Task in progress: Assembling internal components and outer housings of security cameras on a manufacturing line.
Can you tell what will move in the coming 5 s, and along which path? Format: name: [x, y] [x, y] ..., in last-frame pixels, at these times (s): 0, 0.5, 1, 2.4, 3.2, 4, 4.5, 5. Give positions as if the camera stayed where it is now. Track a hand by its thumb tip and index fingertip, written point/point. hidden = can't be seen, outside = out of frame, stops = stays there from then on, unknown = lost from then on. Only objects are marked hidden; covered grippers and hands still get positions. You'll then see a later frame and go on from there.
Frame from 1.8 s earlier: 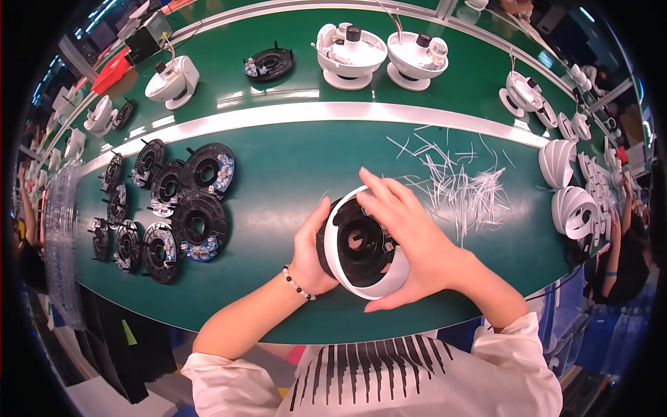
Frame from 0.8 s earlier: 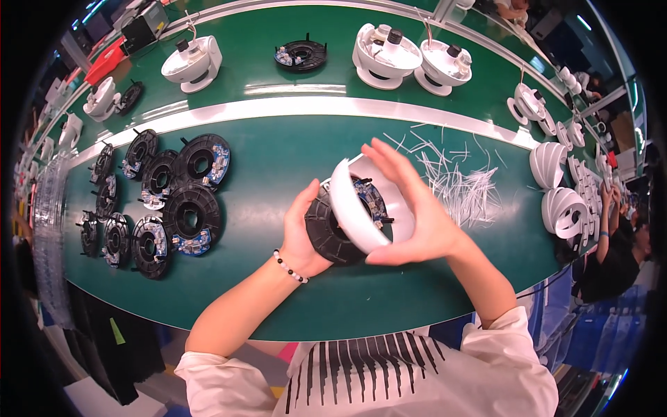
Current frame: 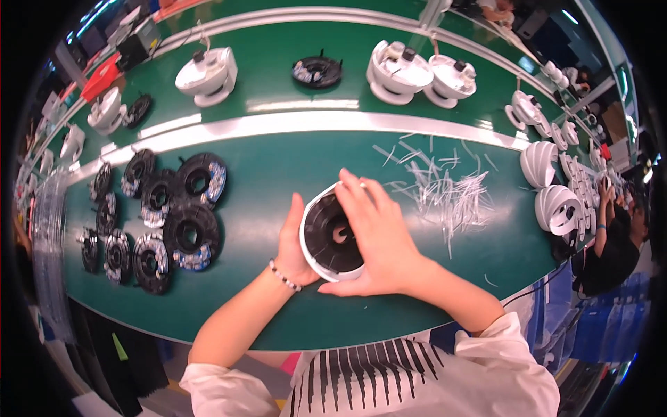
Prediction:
black disc with circuit board: [338, 232] [352, 226] [408, 126] [437, 87] stops
white housing ring: [340, 234] [360, 224] [415, 128] [439, 87] stops
black disc with circuit board: [317, 72] [317, 72] [317, 72] [302, 183] [341, 201] [336, 187] [328, 187] [332, 181]
white housing ring: hidden hidden hidden [575, 216] [554, 212] [447, 308] [415, 311] [457, 308]
left hand: [285, 192]/[346, 194] [285, 191]/[338, 189] [327, 71]/[322, 78] [291, 201]/[296, 173] [329, 218]/[325, 180] [321, 211]/[317, 176] [318, 208]/[315, 173] [324, 205]/[319, 165]
right hand: [331, 281]/[342, 183] [342, 272]/[343, 231] [409, 173]/[399, 155] [487, 145]/[492, 141] [566, 198]/[562, 200] [420, 376]/[389, 378] [404, 379]/[372, 402] [431, 392]/[414, 399]

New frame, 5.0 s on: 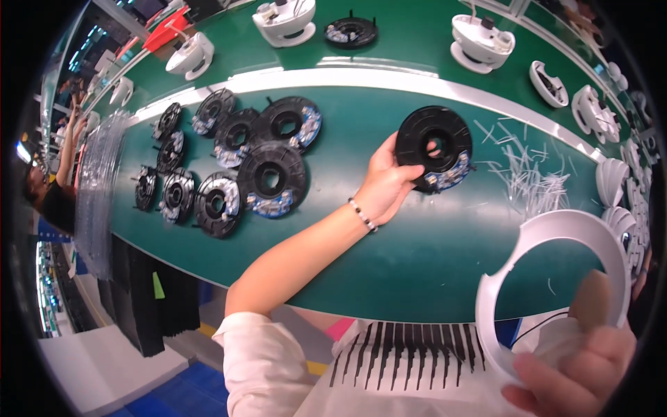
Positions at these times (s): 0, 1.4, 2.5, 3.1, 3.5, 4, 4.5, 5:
black disc with circuit board: [435, 148] [504, 187] [488, 196] [537, 167] [546, 106] [603, 113] stops
white housing ring: [554, 300] [520, 191] [497, 198] [544, 167] [550, 109] [603, 115] stops
black disc with circuit board: [351, 32] [351, 32] [351, 32] [351, 32] [351, 32] [351, 32] [521, 67] [515, 102]
white housing ring: hidden hidden hidden [627, 231] [627, 231] [613, 227] [571, 240] [469, 260]
left hand: [425, 170]/[424, 129] [453, 144]/[493, 159] [435, 146]/[477, 162] [484, 129]/[502, 133] [517, 71]/[519, 88] [504, 36]/[491, 42] [478, 66]/[472, 44] [470, 103]/[463, 84]
right hand: [516, 382]/[509, 386] [471, 238]/[540, 154] [456, 249]/[500, 162] [476, 218]/[540, 153] [596, 207]/[625, 199] [610, 227]/[611, 231] unknown

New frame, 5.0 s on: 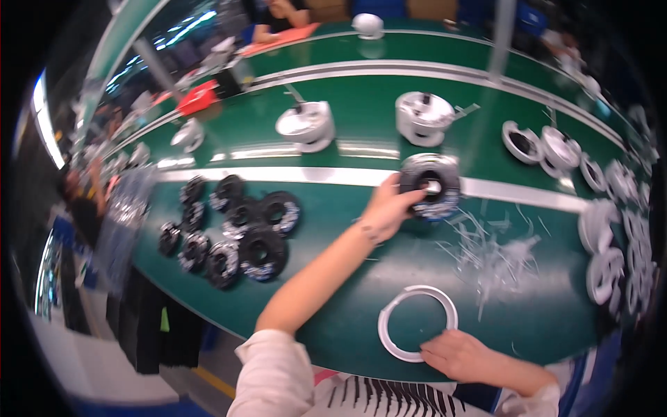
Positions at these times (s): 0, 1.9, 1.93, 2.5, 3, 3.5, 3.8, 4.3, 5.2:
black disc with circuit board: [429, 188] [443, 256] [445, 255] [461, 160] [479, 148] stops
white housing ring: [418, 323] [448, 254] [450, 253] [466, 161] [480, 149] stops
black disc with circuit board: [276, 213] [276, 213] [276, 213] [276, 213] [276, 213] [296, 211] [318, 169] [390, 221] [384, 225]
white housing ring: hidden [607, 277] [607, 277] [607, 277] [612, 289] [547, 303] [433, 306] [387, 329] [424, 274]
left hand: [429, 189]/[427, 173] [412, 254]/[443, 249] [414, 258]/[444, 249] [423, 140]/[437, 145] [455, 173]/[436, 158] [286, 209]/[284, 190] [326, 166]/[323, 146] [395, 211]/[387, 197] [376, 216]/[374, 204]
right hand: [438, 363]/[429, 352] [406, 308]/[459, 236] [406, 304]/[464, 236] [561, 280]/[578, 264] [612, 279]/[613, 280] unknown

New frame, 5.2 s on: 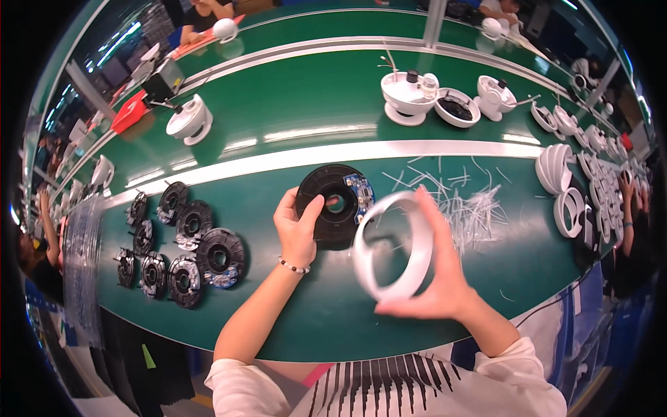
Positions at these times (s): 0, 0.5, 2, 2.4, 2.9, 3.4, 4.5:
black disc with circuit board: [335, 205] [407, 220] [499, 193] [417, 100] [476, 110] stops
white housing ring: [394, 248] [395, 230] [367, 204] [361, 114] [410, 108] stops
black disc with circuit board: [221, 257] [221, 257] [221, 257] [221, 257] [221, 257] [216, 257] [320, 169]
white housing ring: [570, 212] [570, 212] [570, 212] [573, 210] [568, 211] [469, 192] [448, 222]
left hand: [322, 198]/[317, 186] [347, 192]/[397, 200] [331, 187]/[359, 176] [337, 102]/[351, 99] [364, 122]/[350, 113] [217, 252]/[219, 224] [291, 177]/[295, 157]
right hand: [382, 307]/[420, 202] [384, 281]/[440, 186] [416, 264]/[466, 199] [562, 225]/[570, 217] [568, 221]/[569, 220] [480, 244]/[482, 243] [426, 278]/[446, 194]

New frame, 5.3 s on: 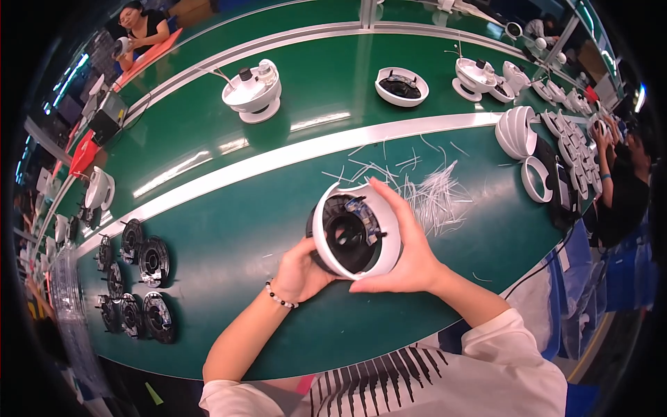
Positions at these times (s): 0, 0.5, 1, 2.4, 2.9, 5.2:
black disc with circuit board: [346, 234] [333, 249] [346, 260] [469, 63] stops
white housing ring: [356, 230] [345, 241] [353, 261] [470, 64] stops
white housing ring: [537, 179] [537, 179] [537, 179] [535, 172] [539, 179] [360, 277]
left hand: [323, 236]/[345, 216] [283, 210]/[343, 203] [269, 218]/[349, 224] [499, 396]/[515, 377] outside unknown
right hand: [357, 286]/[380, 184] [354, 306]/[370, 195] [360, 312]/[350, 220] [521, 171]/[530, 165] [521, 171]/[530, 161] [381, 311]/[381, 305]

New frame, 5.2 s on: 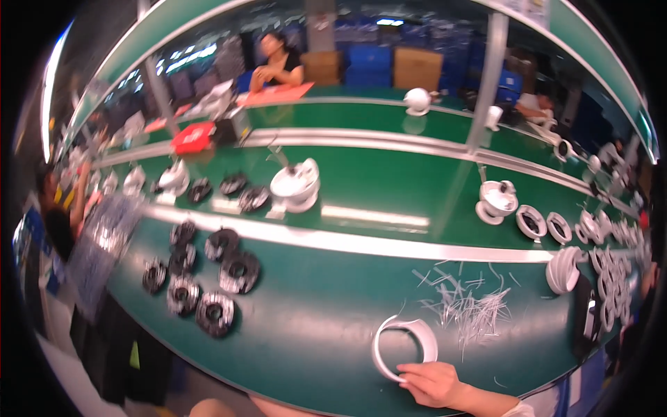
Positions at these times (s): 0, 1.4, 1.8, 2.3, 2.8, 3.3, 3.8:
black disc with circuit board: [216, 313] [301, 333] [410, 297] [454, 308] [474, 310] [472, 313] [476, 321]
white housing ring: [404, 349] [419, 366] [478, 302] [464, 305] [500, 304] [495, 305] [481, 321]
right hand: [404, 382]/[408, 376] [423, 388]/[428, 319] [474, 325]/[500, 265] [450, 344]/[489, 272] [480, 344]/[510, 272] [487, 347]/[500, 274] [487, 353]/[483, 284]

